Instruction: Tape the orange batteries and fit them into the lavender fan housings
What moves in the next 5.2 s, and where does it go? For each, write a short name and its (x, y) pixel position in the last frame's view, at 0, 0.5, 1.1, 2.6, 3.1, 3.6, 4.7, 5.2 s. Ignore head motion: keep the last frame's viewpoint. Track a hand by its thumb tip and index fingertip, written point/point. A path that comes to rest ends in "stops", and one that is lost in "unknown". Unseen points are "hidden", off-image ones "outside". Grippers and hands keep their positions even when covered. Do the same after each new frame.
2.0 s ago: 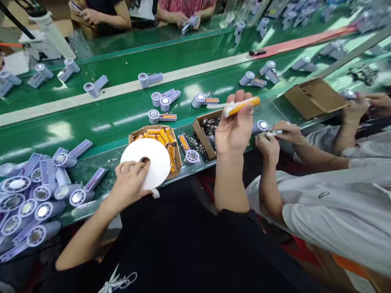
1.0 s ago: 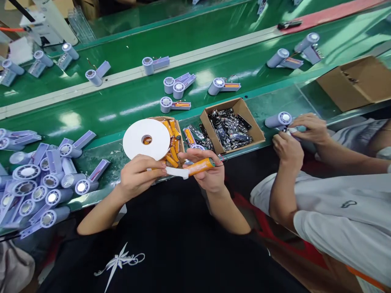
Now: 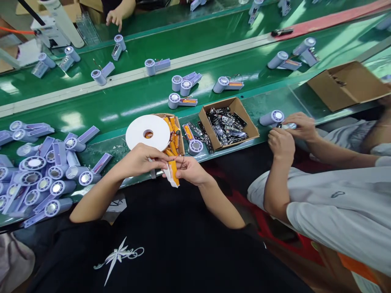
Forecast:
orange battery: (173, 171) (174, 178) (172, 191) (197, 129) (166, 130) (161, 158) (198, 182) (181, 192)
lavender fan housing: (190, 85) (190, 85) (190, 85) (148, 92) (138, 107) (144, 108) stops
left hand: (169, 168)/(171, 163) (172, 168)/(172, 169) (172, 188)/(163, 172) (143, 99)/(144, 96) (145, 110)/(144, 108) (151, 154)/(149, 159) (156, 169)/(152, 165) (154, 204)/(151, 203)
right hand: (177, 175)/(164, 161) (171, 184)/(162, 167) (168, 200)/(168, 195) (189, 140)/(202, 118) (162, 139)/(159, 119) (159, 165)/(155, 156) (198, 184)/(197, 170) (180, 195)/(180, 181)

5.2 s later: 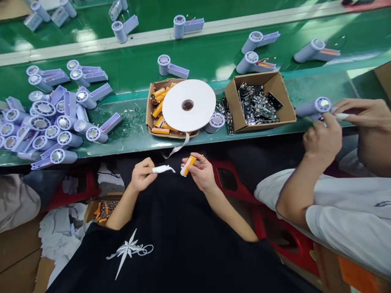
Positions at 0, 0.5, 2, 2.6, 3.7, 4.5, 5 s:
white tape roll: (189, 105) (189, 105) (179, 96) (168, 104) (168, 109) stops
orange battery: (189, 165) (171, 169) (213, 138) (211, 109) (246, 144) (177, 76) (184, 75)
lavender fan housing: hidden hidden hidden hidden (176, 52) (163, 77) (169, 76)
left hand: (158, 172)/(154, 172) (153, 173)/(157, 173) (173, 126)/(180, 106) (174, 132)/(188, 114) (165, 61)/(171, 62) (166, 75)/(167, 77) (168, 73)/(170, 78)
right hand: (187, 167)/(189, 155) (157, 177)/(157, 167) (212, 139)/(218, 128) (226, 92)/(226, 93) (282, 104)/(286, 102) (168, 77)/(173, 70) (176, 71)/(175, 67)

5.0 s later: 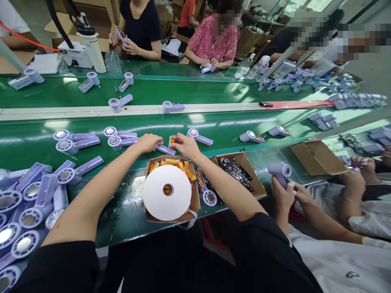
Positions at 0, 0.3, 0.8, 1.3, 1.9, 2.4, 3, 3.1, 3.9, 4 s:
white tape roll: (167, 191) (167, 191) (167, 191) (140, 177) (140, 193) (157, 203) (173, 196) (173, 196) (173, 196) (160, 199)
orange battery: (173, 142) (168, 149) (179, 147) stops
orange battery: hidden hidden hidden hidden (194, 208) (242, 160) (277, 157) (251, 140) (244, 141) (244, 141)
lavender fan housing: (199, 136) (199, 136) (199, 136) (199, 136) (199, 136) (199, 136) (218, 135) (220, 135) (239, 136) (239, 136)
lavender fan housing: (163, 149) (163, 147) (208, 144) stops
left hand: (160, 143)/(161, 145) (160, 145)/(161, 146) (175, 166)/(174, 157) (140, 202)/(142, 178) (134, 215)/(146, 196) (151, 227)/(157, 202) (215, 139)/(214, 136) unknown
right hand: (169, 145)/(168, 140) (169, 152)/(168, 149) (182, 161)/(183, 164) (168, 267)/(177, 260) (182, 211)/(186, 190) (239, 166)/(231, 152) (269, 154)/(273, 147) (246, 141)/(250, 134) (230, 165)/(224, 170) (205, 217)/(202, 213)

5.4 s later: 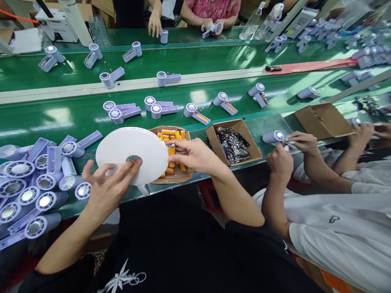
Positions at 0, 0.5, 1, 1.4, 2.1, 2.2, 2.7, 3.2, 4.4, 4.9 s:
white tape roll: (133, 157) (136, 150) (155, 169) (154, 168) (154, 168) (154, 168) (154, 168) (142, 163) (126, 157) (124, 159)
orange battery: (172, 153) (181, 140) (256, 93) (217, 94) (184, 108) (185, 110) (190, 111) (205, 112) stops
lavender fan housing: (163, 111) (163, 111) (163, 111) (180, 103) (182, 109) (182, 111) (187, 111) (200, 109) stops
left hand: (122, 178)/(140, 164) (131, 172)/(142, 159) (145, 188)/(154, 168) (174, 113)/(174, 114) (179, 108)/(179, 108) (180, 107)/(180, 108) (185, 106)/(184, 107) (135, 188)/(145, 179) (136, 176)/(129, 162) (146, 181)/(128, 164)
right hand: (161, 161)/(159, 150) (169, 147)/(165, 143) (212, 101)/(205, 93) (208, 103)/(210, 96) (184, 115)/(180, 112) (184, 116)/(180, 113) (190, 116)/(191, 112) (173, 191)/(175, 184) (156, 171)/(154, 174) (151, 178)/(150, 182)

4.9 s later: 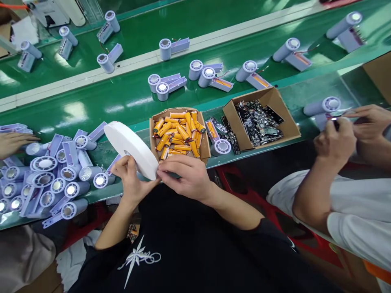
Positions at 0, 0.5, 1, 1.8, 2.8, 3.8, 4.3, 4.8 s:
white tape roll: (131, 151) (115, 157) (112, 162) (109, 160) (115, 153) (161, 150) stops
lavender fan housing: (203, 69) (203, 69) (203, 69) (203, 69) (203, 69) (229, 55) (217, 50) (134, 135)
lavender fan housing: (162, 81) (162, 81) (162, 81) (162, 81) (162, 81) (162, 81) (129, 80) (104, 155)
lavender fan housing: (170, 88) (170, 88) (170, 88) (170, 88) (170, 88) (170, 88) (138, 87) (114, 161)
left hand: (157, 170)/(136, 154) (147, 166)/(124, 160) (148, 168)/(125, 162) (148, 170)/(124, 164) (152, 171)/(127, 158) (188, 114)/(187, 97) (143, 112)/(146, 97) (132, 163)/(130, 154)
right hand: (159, 171)/(158, 175) (160, 169)/(153, 174) (162, 165)/(159, 173) (151, 168)/(148, 173) (157, 174)/(156, 181) (232, 74)/(239, 52) (207, 64)/(212, 46) (137, 142)/(126, 135)

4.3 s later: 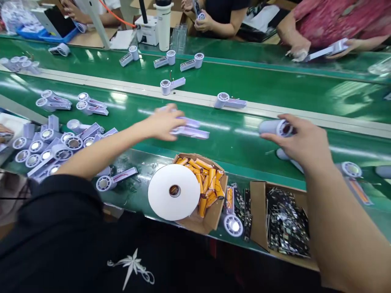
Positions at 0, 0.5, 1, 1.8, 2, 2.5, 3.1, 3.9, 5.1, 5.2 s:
white tape roll: (174, 191) (174, 191) (172, 189) (146, 199) (149, 201) (142, 250) (144, 204) (154, 192) (170, 193) (170, 193)
orange battery: hidden hidden hidden hidden (182, 212) (188, 210) (194, 208) (198, 221) (195, 255) (192, 257)
lavender fan housing: (276, 129) (157, 158) (166, 158) stops
lavender fan housing: (182, 121) (124, 167) (125, 161) stops
lavender fan housing: (186, 131) (129, 176) (127, 173) stops
white tape backing strip: hidden hidden hidden hidden hidden hidden hidden (190, 214) (157, 237) (155, 241)
left hand: (176, 142)/(186, 131) (141, 184)/(143, 172) (159, 206)/(166, 198) (134, 210)/(143, 203) (139, 211)/(147, 205) (131, 239)/(139, 232) (142, 233)/(143, 205) (154, 214)/(153, 195) (149, 233)/(148, 228) (151, 235)/(152, 227)
right hand: (260, 135)/(272, 120) (155, 165)/(150, 152) (192, 234)/(200, 215) (182, 193)/(178, 176) (177, 221)/(173, 192) unknown

